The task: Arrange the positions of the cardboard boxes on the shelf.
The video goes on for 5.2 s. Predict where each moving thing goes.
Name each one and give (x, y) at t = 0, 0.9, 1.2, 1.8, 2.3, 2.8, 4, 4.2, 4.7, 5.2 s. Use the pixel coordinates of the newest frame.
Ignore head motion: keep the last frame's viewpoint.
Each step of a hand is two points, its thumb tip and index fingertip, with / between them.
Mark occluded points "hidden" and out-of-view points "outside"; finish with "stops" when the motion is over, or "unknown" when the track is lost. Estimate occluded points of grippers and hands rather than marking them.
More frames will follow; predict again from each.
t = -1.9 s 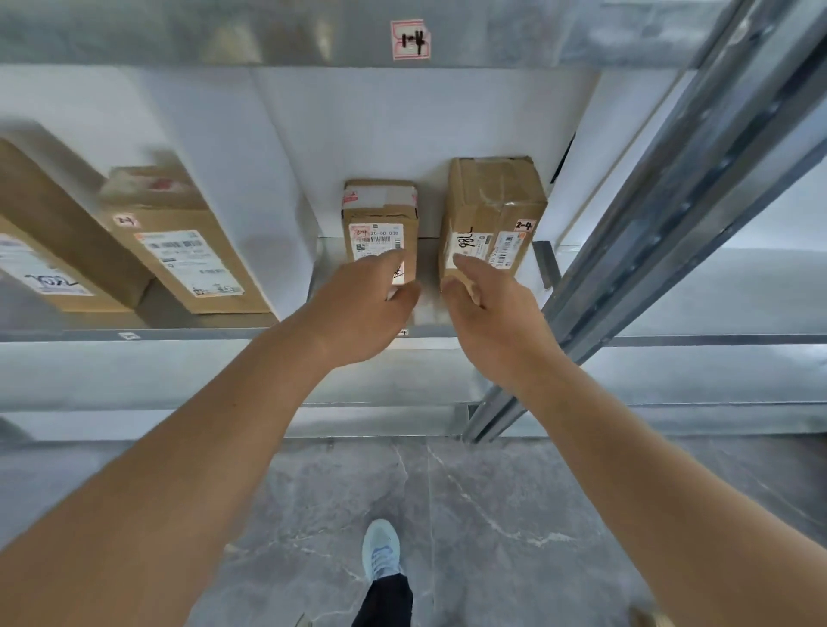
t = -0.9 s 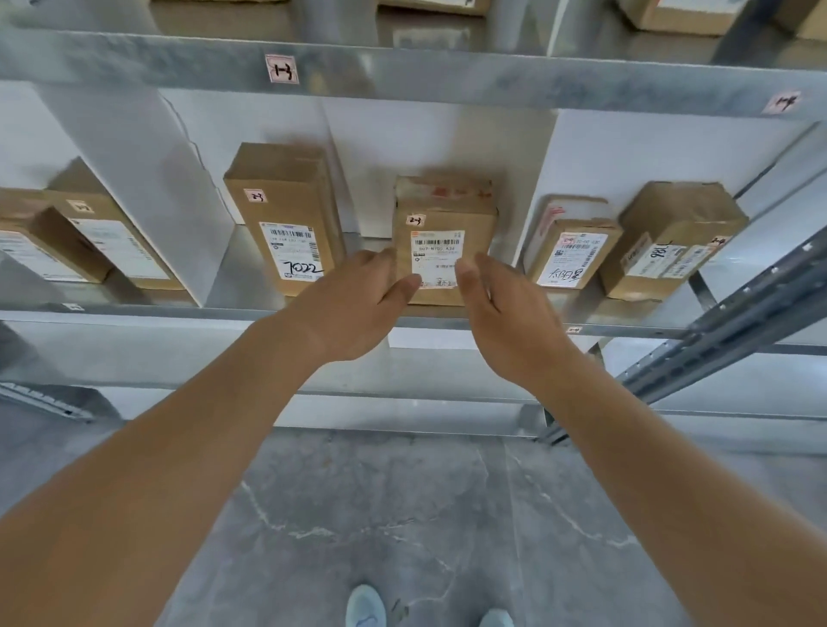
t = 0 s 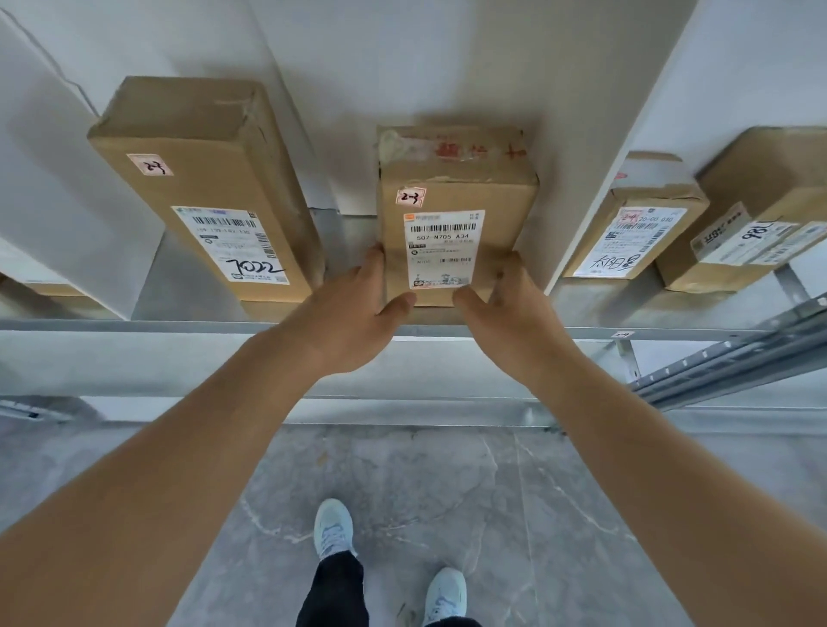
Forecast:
wide cardboard box with red-printed tape: (452, 213) (449, 187) (460, 208) stops
tall cardboard box marked 7022: (213, 194) (213, 194) (213, 194) (213, 194) (213, 194) (231, 180) stops
left hand: (409, 293)/(393, 254) (404, 276)/(388, 206) (391, 283)/(371, 236) (251, 300)/(252, 298) (174, 283)/(180, 268) (204, 288)/(215, 225) (188, 280)/(187, 262) (141, 277)/(163, 261) outside outside
right hand: (468, 288)/(483, 270) (445, 275)/(468, 236) (447, 264)/(461, 259) (311, 265)/(323, 283) (240, 259)/(271, 253) (243, 276)/(269, 246) (263, 280)/(294, 268) (203, 278)/(234, 266) outside outside

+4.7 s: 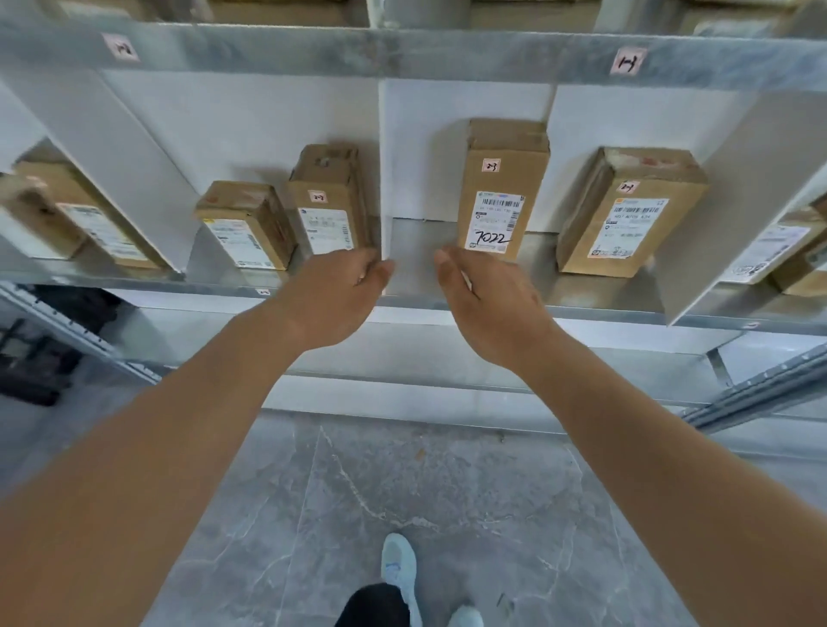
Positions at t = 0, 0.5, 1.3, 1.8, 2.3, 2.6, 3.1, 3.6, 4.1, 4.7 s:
narrow tall cardboard box marked 2-2: (328, 203) (328, 203) (328, 203) (335, 205) (342, 196) (345, 191) stops
left hand: (390, 259)/(377, 279) (245, 250)/(261, 247) (281, 249)/(280, 261) (311, 260)/(317, 242) (311, 257)/(324, 226) (312, 253)/(325, 221) (285, 259)/(290, 244) (206, 261)/(218, 249) (201, 256)/(215, 225) (227, 257)/(234, 216)
right hand: (443, 254)/(445, 284) (296, 247)/(319, 273) (326, 242)/(341, 253) (337, 253)/(353, 243) (336, 242)/(353, 228) (338, 235)/(354, 221) (317, 242)/(331, 242) (248, 238)/(265, 254) (240, 229)/(277, 225) (251, 225)/(264, 219)

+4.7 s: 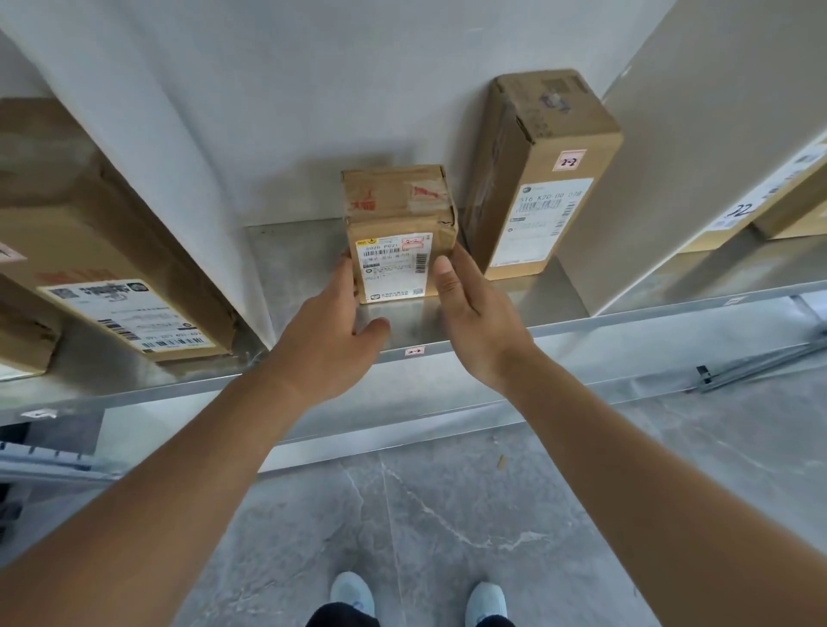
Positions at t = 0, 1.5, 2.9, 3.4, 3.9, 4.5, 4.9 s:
tall taped cardboard box marked 2-1: (103, 246) (103, 246) (110, 219) (112, 207) stops
left hand: (385, 315)/(377, 244) (307, 373)/(296, 333) (96, 358)/(118, 302) (87, 351)/(116, 287) (63, 371)/(89, 337) outside outside
right hand: (441, 257)/(427, 240) (387, 331)/(382, 348) (110, 343)/(160, 290) (112, 327)/(164, 276) (141, 359)/(160, 327) outside outside

